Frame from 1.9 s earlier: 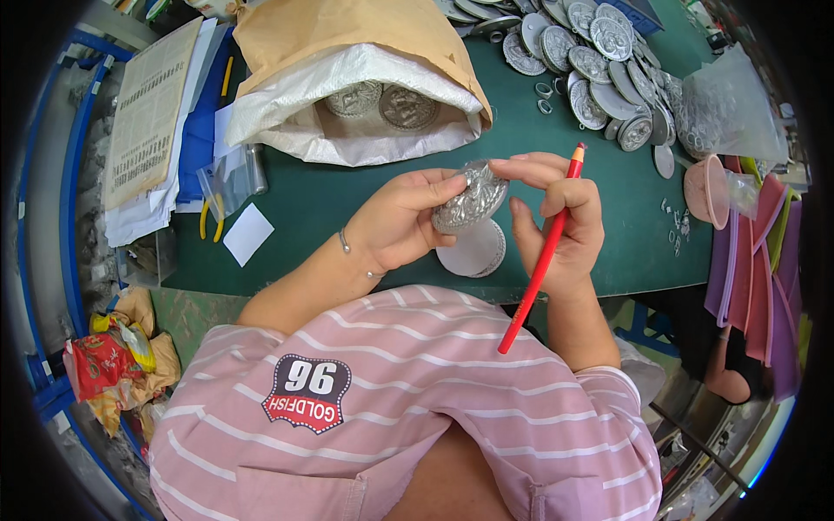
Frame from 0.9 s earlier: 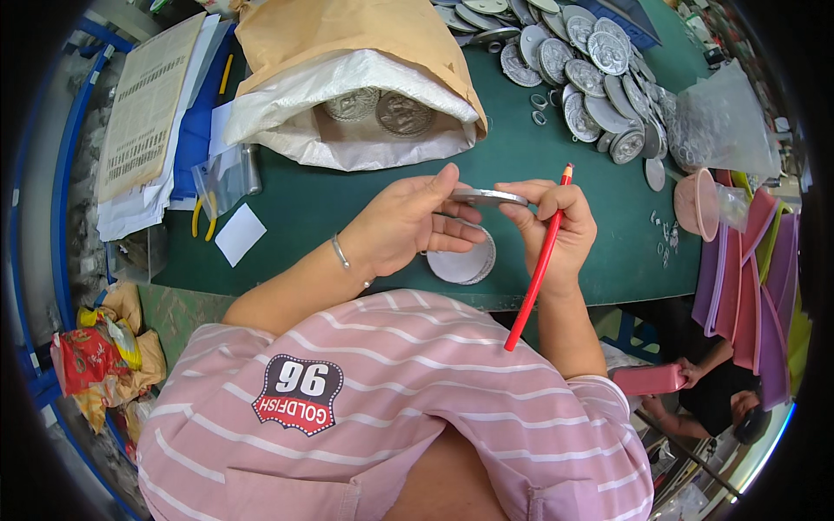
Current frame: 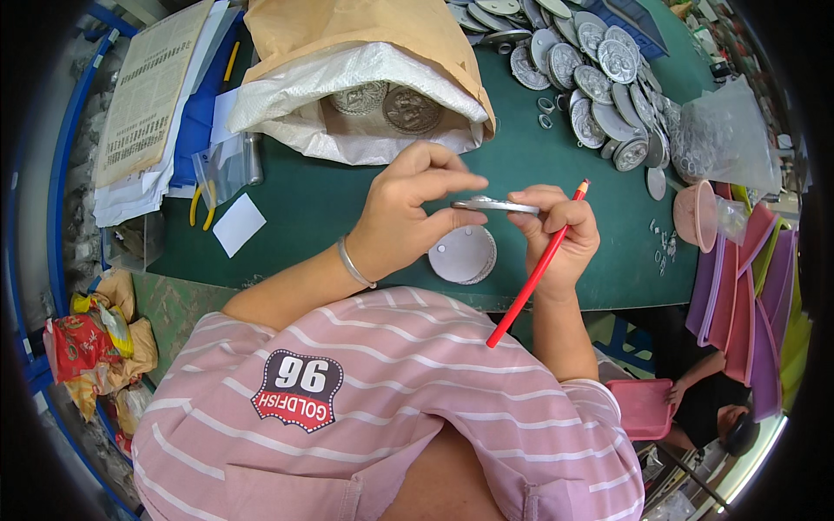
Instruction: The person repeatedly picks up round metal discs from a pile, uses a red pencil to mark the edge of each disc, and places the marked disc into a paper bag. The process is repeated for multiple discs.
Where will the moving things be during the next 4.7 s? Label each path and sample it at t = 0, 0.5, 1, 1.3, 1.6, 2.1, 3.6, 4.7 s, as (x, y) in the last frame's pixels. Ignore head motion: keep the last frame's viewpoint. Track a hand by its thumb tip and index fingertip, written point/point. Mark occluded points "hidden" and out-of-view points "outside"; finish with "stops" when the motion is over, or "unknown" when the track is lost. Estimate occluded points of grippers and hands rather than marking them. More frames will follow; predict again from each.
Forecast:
red pencil: (538, 266) (593, 288) (571, 281) (515, 263) (558, 244) (574, 233) (522, 248) (561, 90)
round embossed metal disc: (496, 206) (475, 198) (478, 203) (469, 200) (488, 202) (488, 198) (495, 184) hidden
left hand: (473, 205)/(477, 182) (450, 202)/(466, 182) (448, 205)/(467, 188) (458, 205)/(463, 173) (441, 168)/(463, 164) (446, 175)/(462, 164) (444, 162)/(459, 169) (402, 102)/(401, 86)
right hand: (512, 211)/(546, 225) (577, 246)/(552, 217) (521, 231)/(515, 240) (495, 212)/(518, 204) (521, 186)/(541, 189) (530, 183)/(544, 187) (498, 191)/(513, 176) (561, 83)/(578, 67)

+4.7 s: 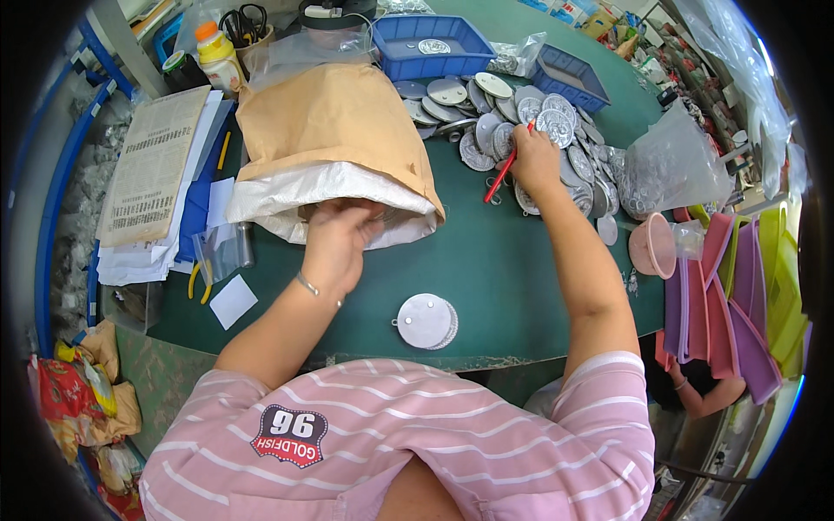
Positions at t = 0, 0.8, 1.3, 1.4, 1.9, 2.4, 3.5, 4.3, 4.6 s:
red pencil: (507, 165) (524, 304) (496, 323) (496, 321) (474, 318) (517, 313) (482, 329) (487, 307) (480, 313)
round embossed metal disc: hidden (462, 256) (458, 276) (452, 275) (434, 276) (404, 284) (403, 291) (413, 293) (416, 277)
left hand: (367, 199)/(366, 184) (435, 273)/(439, 251) (430, 288)/(436, 263) (429, 289)/(435, 269) (414, 279)/(420, 269) (396, 290)/(396, 280) (396, 296)/(394, 288) (403, 298)/(398, 295) (411, 295)/(414, 261)
right hand: (507, 159)/(520, 142) (486, 253)/(513, 261) (467, 280)/(501, 286) (466, 280)/(500, 284) (452, 280)/(474, 279) (474, 278)/(471, 273) (433, 302)/(440, 307) (450, 265)/(445, 277) (440, 275)/(460, 279)

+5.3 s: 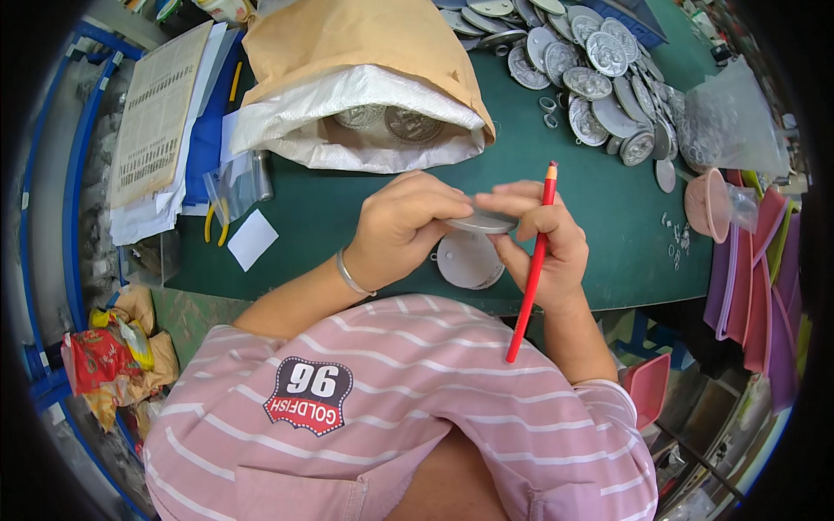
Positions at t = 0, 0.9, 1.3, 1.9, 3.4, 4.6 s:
red pencil: (534, 263) (591, 279) (577, 291) (575, 282) (566, 241) (567, 257)
round embossed metal disc: (476, 220) (472, 203) (470, 206) (467, 212) (477, 215) (445, 198)
left hand: (455, 216)/(463, 204) (454, 207)/(461, 199) (446, 208)/(459, 203) (452, 218)/(456, 217) (444, 217)/(445, 217) (428, 162)/(465, 164)
right hand: (507, 220)/(526, 232) (559, 240)/(556, 209) (525, 246)/(533, 249) (507, 246)/(515, 253) (521, 197)/(541, 185) (527, 207)/(552, 211)

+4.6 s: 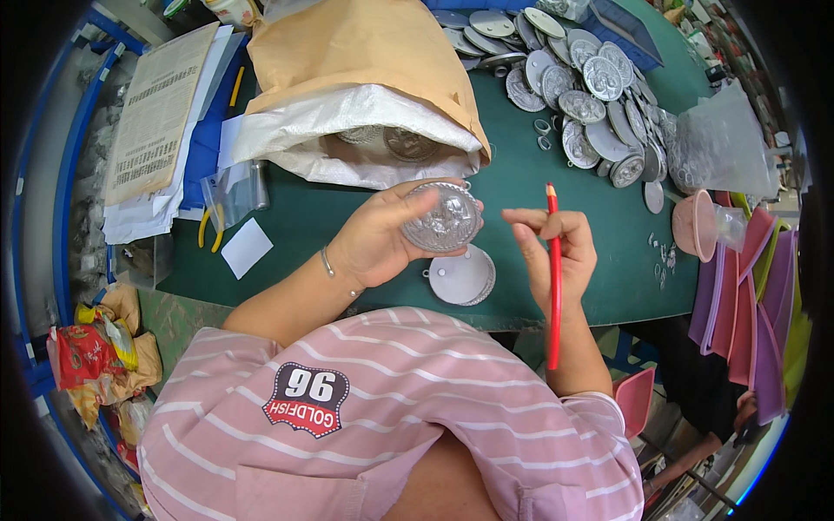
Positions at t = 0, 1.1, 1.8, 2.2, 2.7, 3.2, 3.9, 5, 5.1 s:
red pencil: (555, 276) (536, 252) (536, 229) (536, 224) (543, 241) (551, 235) (539, 228) (574, 243) (574, 241)
round embossed metal disc: (440, 216) (420, 223) (419, 223) (419, 222) (421, 226) (417, 221) (418, 225) hidden hidden
left hand: (426, 181)/(461, 184) (425, 225)/(423, 219) (423, 225)/(425, 217) (423, 226)/(424, 220) (429, 228)/(430, 219) (424, 224)/(426, 216) (424, 226)/(425, 220) (468, 208)/(465, 192) (484, 226)/(482, 205)
right hand: (518, 228)/(543, 232) (483, 211)/(485, 222) (479, 198)/(481, 215) (480, 195)/(482, 212) (480, 204)/(486, 220) (494, 204)/(494, 219) (471, 202)/(472, 218) (551, 219)/(534, 216) (549, 218)/(532, 215)

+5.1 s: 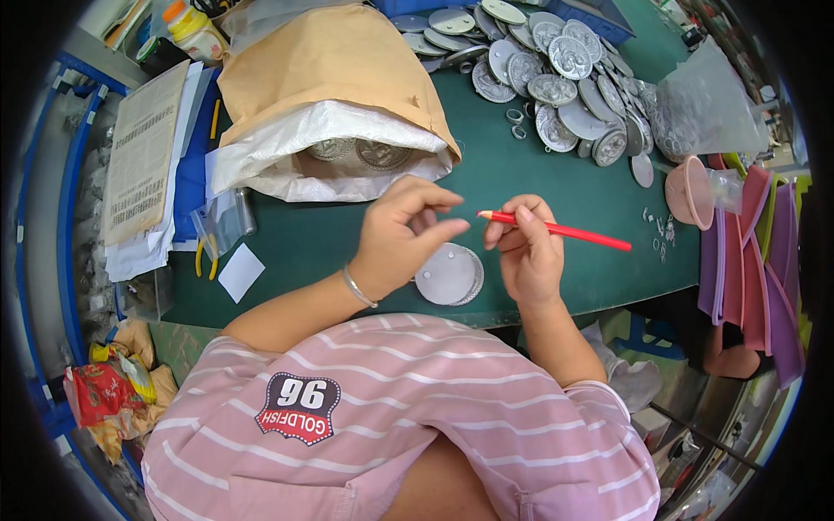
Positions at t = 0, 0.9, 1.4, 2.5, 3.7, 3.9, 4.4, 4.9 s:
red pencil: (555, 228) (590, 195) (479, 95) (494, 283) (541, 234) (536, 233) (542, 237) (536, 241)
round embossed metal disc: hidden hidden hidden (450, 237) (425, 225) stops
left hand: (460, 226)/(456, 205) (464, 205)/(465, 203) (461, 231)/(460, 217) (458, 255)/(456, 221) (425, 230)/(423, 226) stops
right hand: (526, 209)/(508, 208) (530, 146)/(524, 144) (472, 63)/(484, 55) (481, 220)/(503, 224) (477, 201)/(491, 212) (472, 200)/(487, 211) (477, 201)/(493, 214) (479, 205)/(495, 219)

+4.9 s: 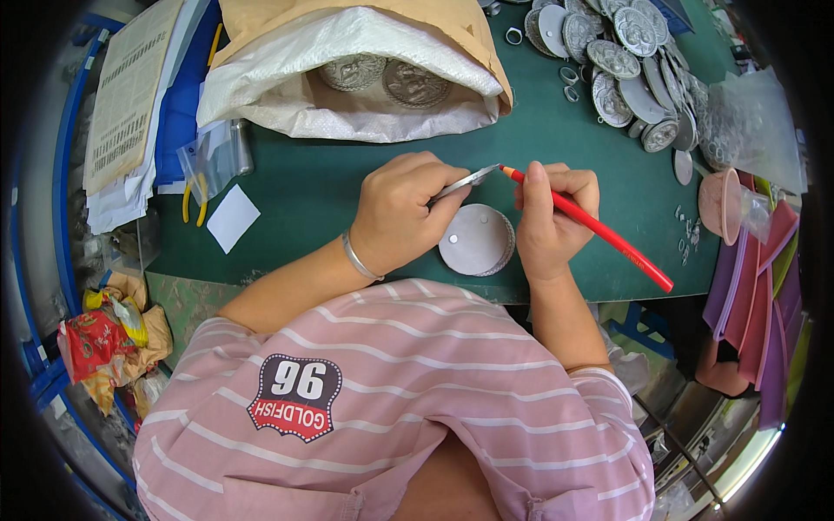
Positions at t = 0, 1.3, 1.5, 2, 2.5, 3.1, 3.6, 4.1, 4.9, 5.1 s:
red pencil: (589, 224) (591, 213) (597, 210) (601, 207) (507, 228) (555, 240) (548, 241) (576, 238) (593, 229) (598, 226)
round embossed metal disc: (464, 182) (463, 193) (463, 190) (465, 183) (462, 188) (501, 178) (477, 184) (491, 180) (500, 174) (503, 171)
left hand: (460, 186)/(466, 176) (461, 193)/(466, 185) (461, 192)/(467, 182) (461, 186)/(465, 177) (468, 195)/(467, 181) (452, 189)/(455, 174) (464, 193)/(462, 175) (458, 193)/(458, 177) (443, 144)/(479, 173) (447, 151)/(481, 176)
right hand: (530, 168)/(546, 187) (521, 162)/(535, 182) (523, 162)/(538, 183) (532, 156)/(548, 179) (481, 190)/(509, 184) (543, 180)/(567, 164) (495, 193)/(525, 191) (520, 187)/(561, 182) (537, 182)/(575, 176) (542, 180)/(577, 172)

